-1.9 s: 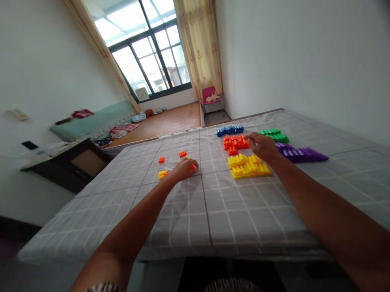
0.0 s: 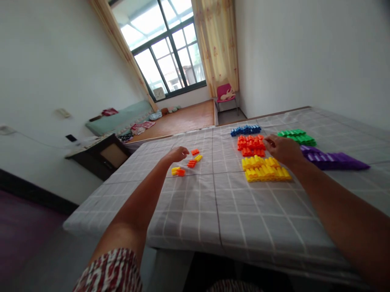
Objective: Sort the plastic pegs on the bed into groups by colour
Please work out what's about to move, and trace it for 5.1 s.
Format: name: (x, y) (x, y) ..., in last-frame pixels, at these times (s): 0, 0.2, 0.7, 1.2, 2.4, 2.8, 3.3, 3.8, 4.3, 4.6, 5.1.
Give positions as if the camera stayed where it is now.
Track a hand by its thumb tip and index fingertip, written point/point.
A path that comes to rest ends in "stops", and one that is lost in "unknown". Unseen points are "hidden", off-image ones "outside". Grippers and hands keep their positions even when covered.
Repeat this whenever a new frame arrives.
orange plastic peg: (192, 164) (192, 165) (231, 144) (259, 146) hidden hidden hidden hidden hidden hidden hidden
orange plastic peg: (196, 152) (196, 152) (196, 152) (196, 152) (219, 142) (246, 146) hidden hidden hidden hidden hidden
orange plastic peg: (181, 173) (181, 173) (181, 173) (181, 173) (181, 173) (181, 173) (181, 173) (184, 171) (210, 153) (246, 138) hidden
left hand: (189, 156)/(191, 155) (194, 163)/(192, 162) (229, 149)/(233, 143) (259, 155)/(264, 151) (217, 147)/(216, 142) (246, 152)/(248, 146) (201, 149)/(202, 147) (188, 172)/(187, 169) (210, 158)/(212, 151) (245, 142)/(248, 137) (201, 137)/(201, 135)
right hand: (266, 143)/(266, 142) (268, 142)/(269, 141) (272, 136)/(271, 136) (273, 134)/(272, 134) (273, 136)/(272, 136) (274, 133)/(273, 134) (271, 137)/(272, 137) (271, 139)/(272, 139) (272, 137)/(271, 137) (274, 136)/(272, 136) (271, 139)/(271, 139)

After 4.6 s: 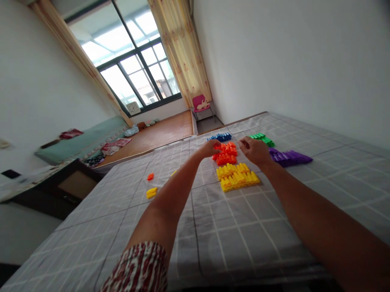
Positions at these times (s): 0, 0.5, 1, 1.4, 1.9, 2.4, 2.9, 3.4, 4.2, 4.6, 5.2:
orange plastic peg: (151, 177) (151, 177) (152, 177) (203, 152) (221, 140) hidden hidden hidden hidden hidden hidden
small yellow plastic peg: (175, 175) (175, 175) (175, 175) (175, 175) (175, 175) (175, 175) (175, 175) (175, 175) (224, 177) (220, 173) hidden
left hand: (219, 152)/(221, 147) (175, 153)/(175, 151) (153, 182)/(155, 177) (204, 156)/(203, 151) (222, 144)/(224, 140) (227, 143)/(228, 145) (161, 170)/(165, 167) (171, 180)/(180, 172) (231, 185)/(228, 177) (221, 177)/(219, 170) (154, 201)/(160, 189)
right hand: (240, 144)/(240, 144) (239, 147)/(239, 147) (242, 146)/(243, 146) (240, 145)/(241, 145) (241, 142)/(240, 142) (240, 142)/(240, 143) (239, 146)/(239, 144) (252, 135)/(252, 134) (250, 132)/(249, 132) (249, 134)/(249, 133) (247, 139)/(248, 138)

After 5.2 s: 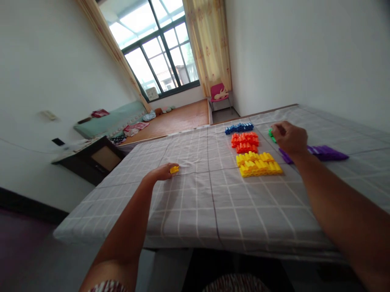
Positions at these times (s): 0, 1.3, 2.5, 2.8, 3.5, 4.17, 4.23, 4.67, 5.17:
wide yellow plastic peg: (174, 170) (260, 151) hidden hidden hidden hidden hidden hidden hidden
bunch of yellow pegs: (258, 165) (258, 165) (258, 165) (258, 165) (260, 164) (191, 171) (184, 174) (161, 176) (157, 178)
bunch of purple pegs: (318, 153) (318, 153) (318, 153) (318, 153) (286, 153) (202, 159) (195, 160) (167, 163) (161, 164)
left hand: (174, 176)/(179, 167) (260, 157)/(261, 150) (204, 175)/(205, 168) (210, 172)/(210, 163) (265, 176)/(270, 158) (187, 170)/(191, 160) (181, 168)/(184, 160) (152, 168)/(155, 164) (146, 164)/(151, 164)
right hand: (273, 128)/(273, 128) (274, 124)/(273, 125) (347, 111)/(332, 122) (334, 118)/(320, 131) (301, 162)/(282, 141) (210, 165)/(205, 151) (203, 165)/(198, 152) (166, 162)/(167, 157) (146, 153)/(147, 154)

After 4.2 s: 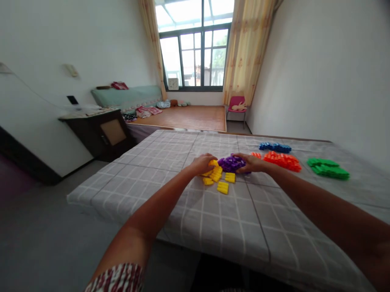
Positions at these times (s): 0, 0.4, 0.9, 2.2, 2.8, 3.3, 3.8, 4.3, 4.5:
bunch of yellow pegs: (214, 174) (186, 169) (183, 170) (176, 170) (176, 170) (176, 170) hidden hidden hidden
bunch of purple pegs: (232, 164) (201, 158) (194, 157) (194, 157) (194, 157) (194, 157) hidden hidden hidden
bunch of orange pegs: (282, 161) (282, 161) (282, 161) (272, 162) (227, 162) (193, 164) hidden hidden hidden
bunch of green pegs: (328, 169) (328, 169) (328, 169) (298, 162) (233, 156) (191, 155) hidden hidden hidden
left hand: (214, 167)/(217, 161) (180, 158)/(182, 155) (177, 152)/(179, 153) (264, 171)/(272, 155) (224, 171)/(228, 157) (179, 155)/(181, 153) (168, 155)/(172, 157) (231, 144)/(227, 137) (256, 156)/(255, 144)
right hand: (238, 172)/(232, 157) (197, 156)/(197, 151) (189, 142)/(185, 143) (304, 173)/(289, 155) (236, 164)/(228, 152) (190, 158)/(188, 147) (212, 139)/(210, 136) (296, 151)/(299, 142) (287, 154)/(283, 139)

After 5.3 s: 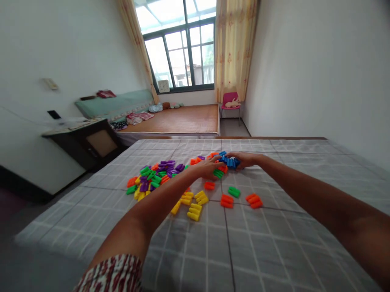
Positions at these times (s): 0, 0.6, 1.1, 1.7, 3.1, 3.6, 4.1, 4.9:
bunch of blue pegs: (229, 161) (156, 165) hidden hidden hidden hidden hidden hidden
heap of multicoloured pegs: (155, 180) (164, 190) (153, 194) (158, 190) (147, 196) (171, 185) (194, 185) (174, 188)
left hand: (216, 180)/(225, 167) (151, 173)/(155, 172) unknown
right hand: (238, 171)/(224, 157) (160, 171)/(159, 162) (153, 170)/(153, 163) (250, 214)/(237, 188) (188, 176)/(187, 173) (212, 170)/(209, 171) (216, 168)/(212, 167) (138, 229)/(137, 214)

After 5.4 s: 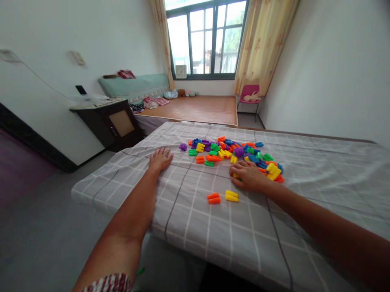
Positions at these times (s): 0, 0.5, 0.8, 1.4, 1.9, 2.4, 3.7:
heap of multicoloured pegs: (239, 158) (248, 163) (252, 163) (258, 167) (266, 172) (261, 171) (270, 176)
left hand: (172, 155)/(169, 150) (193, 137)/(194, 140) (213, 137)/(213, 143) unknown
right hand: (232, 179)/(232, 178) (273, 163)/(267, 160) (271, 163)/(265, 161) (285, 158)/(278, 161) (283, 156)/(274, 157) (288, 155)/(277, 155) (287, 155)/(278, 156)

